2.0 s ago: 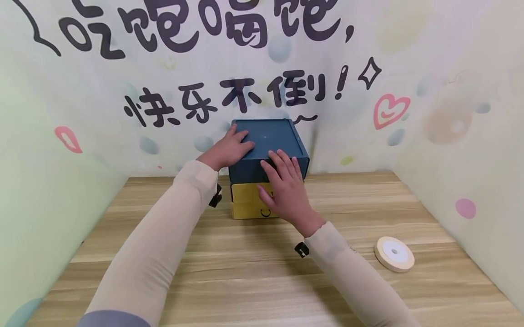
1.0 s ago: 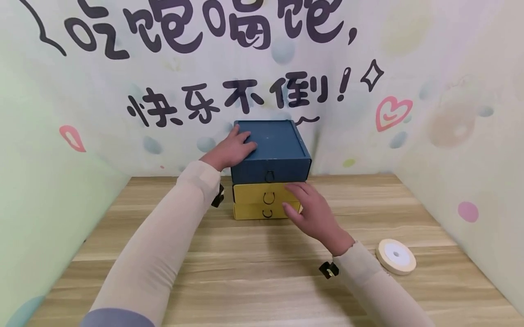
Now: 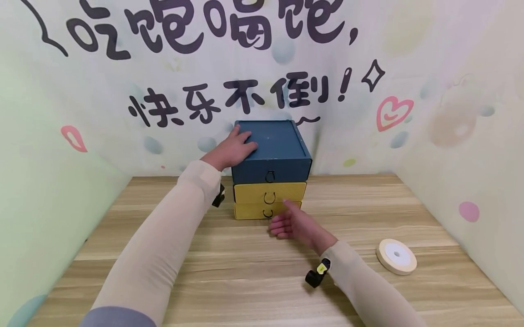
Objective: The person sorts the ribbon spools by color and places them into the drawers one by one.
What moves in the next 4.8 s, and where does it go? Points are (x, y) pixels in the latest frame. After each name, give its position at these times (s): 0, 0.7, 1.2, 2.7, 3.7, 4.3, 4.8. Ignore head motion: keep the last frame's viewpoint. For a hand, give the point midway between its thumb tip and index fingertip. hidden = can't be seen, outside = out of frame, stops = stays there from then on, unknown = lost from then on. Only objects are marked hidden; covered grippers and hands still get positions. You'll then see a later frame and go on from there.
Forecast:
right hand: (276, 210) (260, 215) (259, 216) (260, 218) (260, 219) (260, 223) (260, 229)

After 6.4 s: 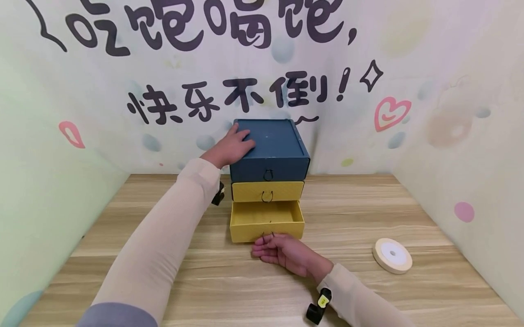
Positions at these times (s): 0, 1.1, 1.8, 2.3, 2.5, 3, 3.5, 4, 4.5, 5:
yellow drawer with black loop handle: (267, 223) hidden (269, 231) (270, 234) (270, 235) stops

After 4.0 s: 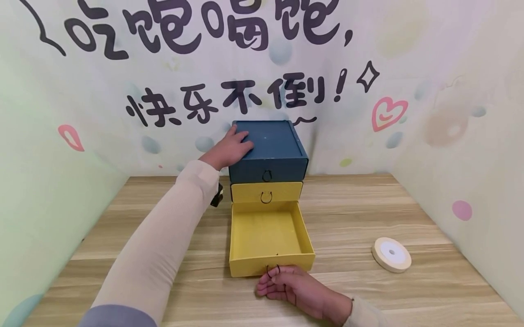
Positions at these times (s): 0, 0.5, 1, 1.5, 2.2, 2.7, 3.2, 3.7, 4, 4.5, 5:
right hand: (264, 282) (265, 294) (264, 286) (268, 261) (292, 236) (314, 226) (340, 228) (358, 236) (362, 239) (372, 245) (375, 251)

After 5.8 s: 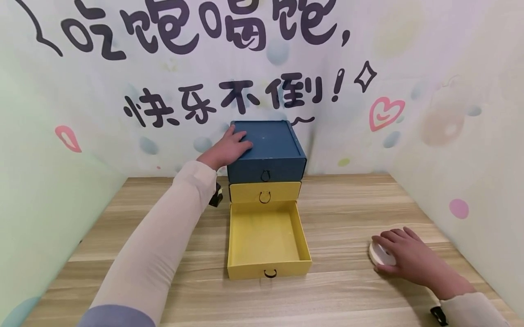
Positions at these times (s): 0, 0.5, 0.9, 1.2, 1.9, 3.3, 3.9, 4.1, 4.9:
cream ribbon spool: (388, 254) (381, 249) (374, 245) (370, 242) (358, 235) (310, 223) (283, 230) (279, 231) (273, 229)
right hand: (371, 254) (365, 250) (359, 245) (355, 242) (344, 238) (299, 230) (275, 238) (270, 239) (265, 237)

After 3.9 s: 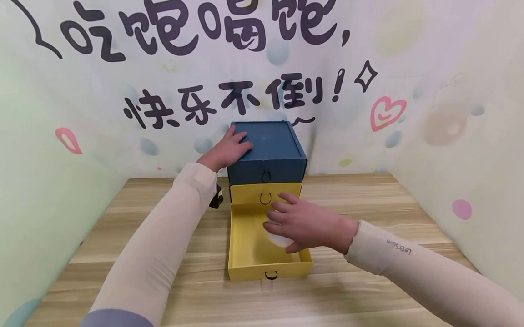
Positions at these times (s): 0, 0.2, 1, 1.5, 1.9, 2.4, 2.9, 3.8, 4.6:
cream ribbon spool: (283, 232) (279, 232) (271, 229) (269, 228) (267, 230) (269, 231) (268, 229) (271, 231) (263, 226)
right hand: (275, 239) (271, 240) (265, 238) (265, 236) (263, 237) stops

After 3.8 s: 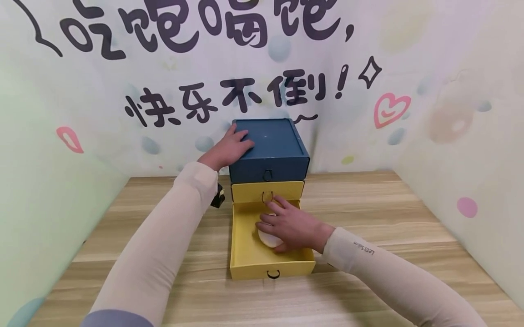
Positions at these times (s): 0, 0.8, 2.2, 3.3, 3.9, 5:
yellow drawer with black loop handle: (271, 241) (271, 241) (271, 241) (270, 236) (270, 231) (268, 222)
right hand: (263, 238) (262, 236) (268, 237) (265, 239) (265, 228) (264, 211)

